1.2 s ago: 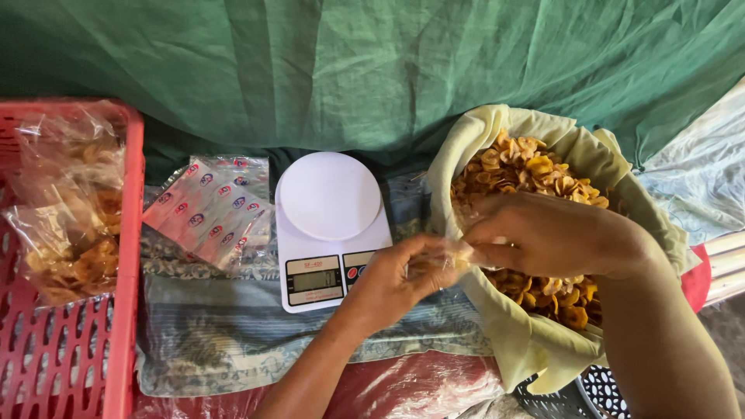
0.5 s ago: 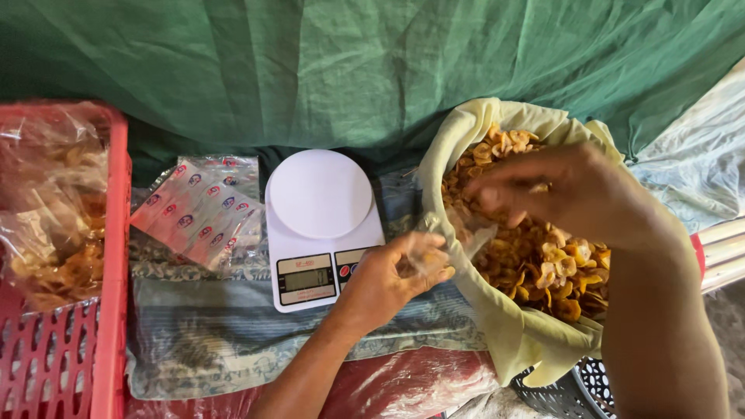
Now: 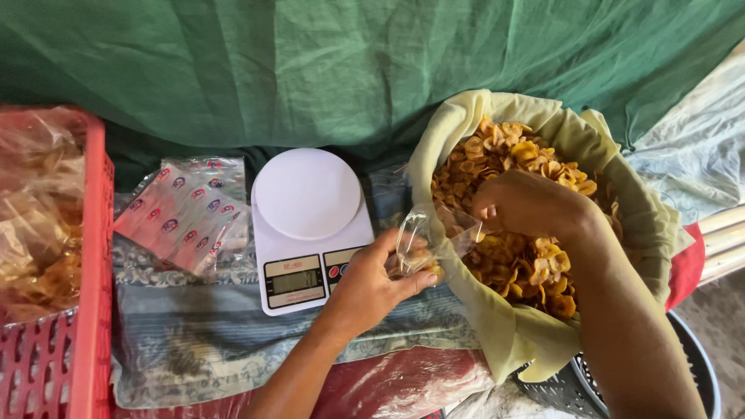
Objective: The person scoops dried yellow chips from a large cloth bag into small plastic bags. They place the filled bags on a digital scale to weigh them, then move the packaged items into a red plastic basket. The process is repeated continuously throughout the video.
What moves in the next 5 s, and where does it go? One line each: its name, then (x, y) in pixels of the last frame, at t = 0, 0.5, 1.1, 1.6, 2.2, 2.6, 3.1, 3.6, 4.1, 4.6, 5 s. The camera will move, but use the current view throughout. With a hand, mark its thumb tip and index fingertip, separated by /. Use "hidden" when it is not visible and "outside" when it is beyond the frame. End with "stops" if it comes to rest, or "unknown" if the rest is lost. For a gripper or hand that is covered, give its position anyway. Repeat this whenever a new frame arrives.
small clear plastic bag: (433, 244) (436, 246) (432, 261) (433, 254) (444, 241) (442, 241) (439, 238) (433, 255) (434, 248) (430, 229) (430, 230)
left hand: (436, 279)/(422, 250) (436, 285)/(426, 245) (424, 268)/(424, 249) (431, 284)/(422, 227) (439, 280)/(427, 251) (437, 279)/(425, 252) (437, 279)/(424, 252) (431, 275)/(419, 250) (433, 281)/(420, 234) (425, 266)/(409, 237) (424, 265)/(411, 235)
right hand: (490, 223)/(484, 221) (481, 228)/(477, 219) (456, 257)/(444, 249) (447, 245)/(427, 236) (500, 190)/(500, 183) (509, 194)/(510, 193) (521, 190)/(526, 181) (447, 253)/(443, 245) (457, 230)/(430, 220) (520, 200)/(520, 196) (525, 194)/(519, 198)

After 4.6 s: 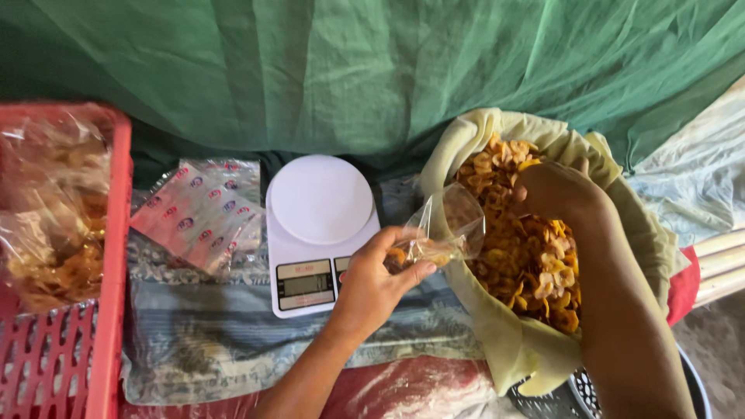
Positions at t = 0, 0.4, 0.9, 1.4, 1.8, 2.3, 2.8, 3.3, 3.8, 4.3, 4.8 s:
small clear plastic bag: (440, 233) (440, 234) (447, 238) (446, 239) (437, 253) (444, 244) (442, 245) (440, 250) (443, 256) (445, 244) (441, 243)
left hand: (434, 269)/(419, 240) (433, 268)/(421, 238) (437, 271)/(425, 241) (436, 273)/(425, 241) (439, 283)/(425, 242) (442, 283)/(428, 249) (441, 279)/(428, 245) (441, 283)/(425, 243) (440, 279)/(427, 243) (436, 274)/(422, 243) (436, 273)/(423, 245)
right hand: (524, 208)/(524, 204) (528, 202)/(522, 206) (526, 207)/(525, 208) (534, 184)/(539, 174) (450, 257)/(448, 245) (553, 204)/(550, 190) (530, 196)/(532, 186) (465, 246)/(453, 230) (472, 238)/(456, 223) (538, 237)/(553, 221) (536, 211)/(530, 197)

